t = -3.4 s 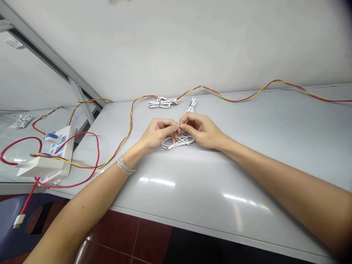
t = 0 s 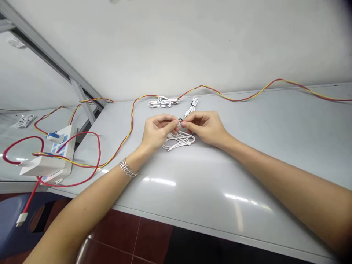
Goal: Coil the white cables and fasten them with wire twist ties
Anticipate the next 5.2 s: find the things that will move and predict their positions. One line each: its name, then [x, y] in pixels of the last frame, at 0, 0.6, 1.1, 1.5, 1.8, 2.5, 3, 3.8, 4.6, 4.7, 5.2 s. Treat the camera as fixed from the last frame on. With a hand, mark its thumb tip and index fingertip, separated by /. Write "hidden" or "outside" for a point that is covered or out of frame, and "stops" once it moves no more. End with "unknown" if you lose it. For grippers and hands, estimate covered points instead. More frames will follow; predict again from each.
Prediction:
left hand: [183, 122]/[179, 123] [185, 126]/[180, 130] [183, 122]/[177, 126] [178, 124]/[178, 127] [179, 125]/[178, 130] [182, 125]/[181, 127] [183, 125]/[181, 129] [188, 128]/[186, 128] [189, 128]/[185, 130] [190, 129]/[185, 129] [181, 120]/[180, 122]
right hand: [179, 124]/[183, 127] [180, 127]/[182, 129] [178, 128]/[182, 129] [181, 125]/[183, 127] [182, 126]/[184, 127] [180, 124]/[185, 127] [179, 124]/[184, 126] [182, 121]/[184, 124] [182, 124]/[183, 125] [182, 123]/[182, 124] [184, 120]/[185, 120]

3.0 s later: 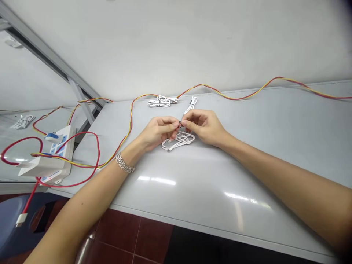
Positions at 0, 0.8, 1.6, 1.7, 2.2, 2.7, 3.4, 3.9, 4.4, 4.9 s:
left hand: [182, 124]/[180, 128] [186, 127]/[185, 127] [188, 127]/[184, 129] [188, 128]/[184, 129] [180, 119]/[179, 121] [185, 127]/[181, 133] [190, 129]/[185, 128] [186, 127]/[182, 128] [183, 128]/[182, 127] [181, 128]/[182, 127]
right hand: [178, 123]/[183, 125] [181, 120]/[183, 123] [180, 123]/[182, 124] [181, 122]/[181, 124] [183, 119]/[184, 119] [182, 122]/[182, 123] [186, 116]/[184, 117] [184, 120]/[186, 123] [184, 121]/[183, 122] [182, 118]/[183, 124]

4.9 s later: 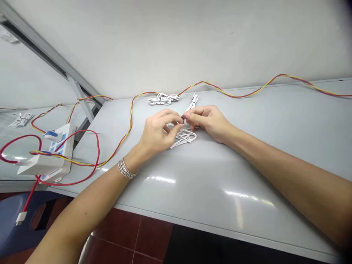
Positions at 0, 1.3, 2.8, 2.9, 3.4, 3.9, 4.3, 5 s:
left hand: [182, 125]/[184, 125] [180, 129]/[180, 129] [186, 119]/[184, 124] [187, 120]/[184, 122] [183, 123]/[180, 125] [178, 123]/[184, 126] [173, 116]/[175, 118] [181, 117]/[176, 120]
right hand: [184, 115]/[184, 121] [185, 119]/[183, 116] [182, 117]/[186, 120] [182, 117]/[186, 120] [182, 120]/[187, 122] [185, 127]/[191, 129] [185, 115]/[185, 116] [185, 114]/[187, 116]

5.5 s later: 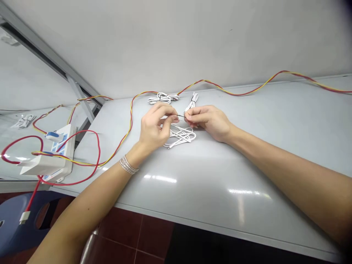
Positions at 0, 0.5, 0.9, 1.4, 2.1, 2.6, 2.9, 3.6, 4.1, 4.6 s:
left hand: [176, 116]/[177, 118] [177, 115]/[176, 115] [178, 113]/[175, 115] [180, 114]/[174, 115] [186, 118]/[181, 121] [185, 119]/[182, 123] [184, 119]/[181, 120] [181, 120]/[182, 120] [177, 120]/[182, 123] [176, 119]/[180, 120]
right hand: [185, 120]/[193, 124] [185, 114]/[188, 118] [185, 116]/[189, 117] [186, 115]/[188, 117] [186, 117]/[188, 118] [186, 116]/[188, 119] [186, 116]/[187, 118] [184, 116]/[186, 120] [183, 118]/[186, 123] [187, 112]/[186, 114]

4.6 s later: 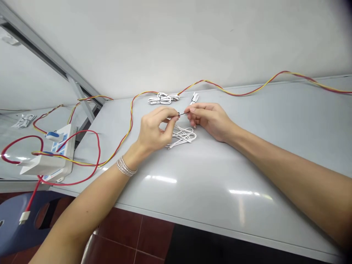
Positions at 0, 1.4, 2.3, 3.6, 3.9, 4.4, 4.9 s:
black wire twist tie: [183, 114] [186, 107] [171, 115] [176, 110] [177, 111] [183, 125] [181, 122]
coiled white cable: [181, 136] [181, 135] [179, 116] [179, 117] [179, 119] [182, 128] [179, 126]
left hand: [177, 119]/[181, 120] [185, 133]/[183, 115] [181, 120]/[177, 130] [182, 113]/[178, 122] [180, 115]/[179, 123] [185, 128]/[188, 122] [183, 125]/[181, 124]
right hand: [187, 112]/[186, 114] [190, 104]/[194, 109] [178, 121]/[179, 120] [179, 120]/[183, 124] [179, 124]/[186, 129] [181, 125]/[184, 127] [181, 120]/[182, 124]

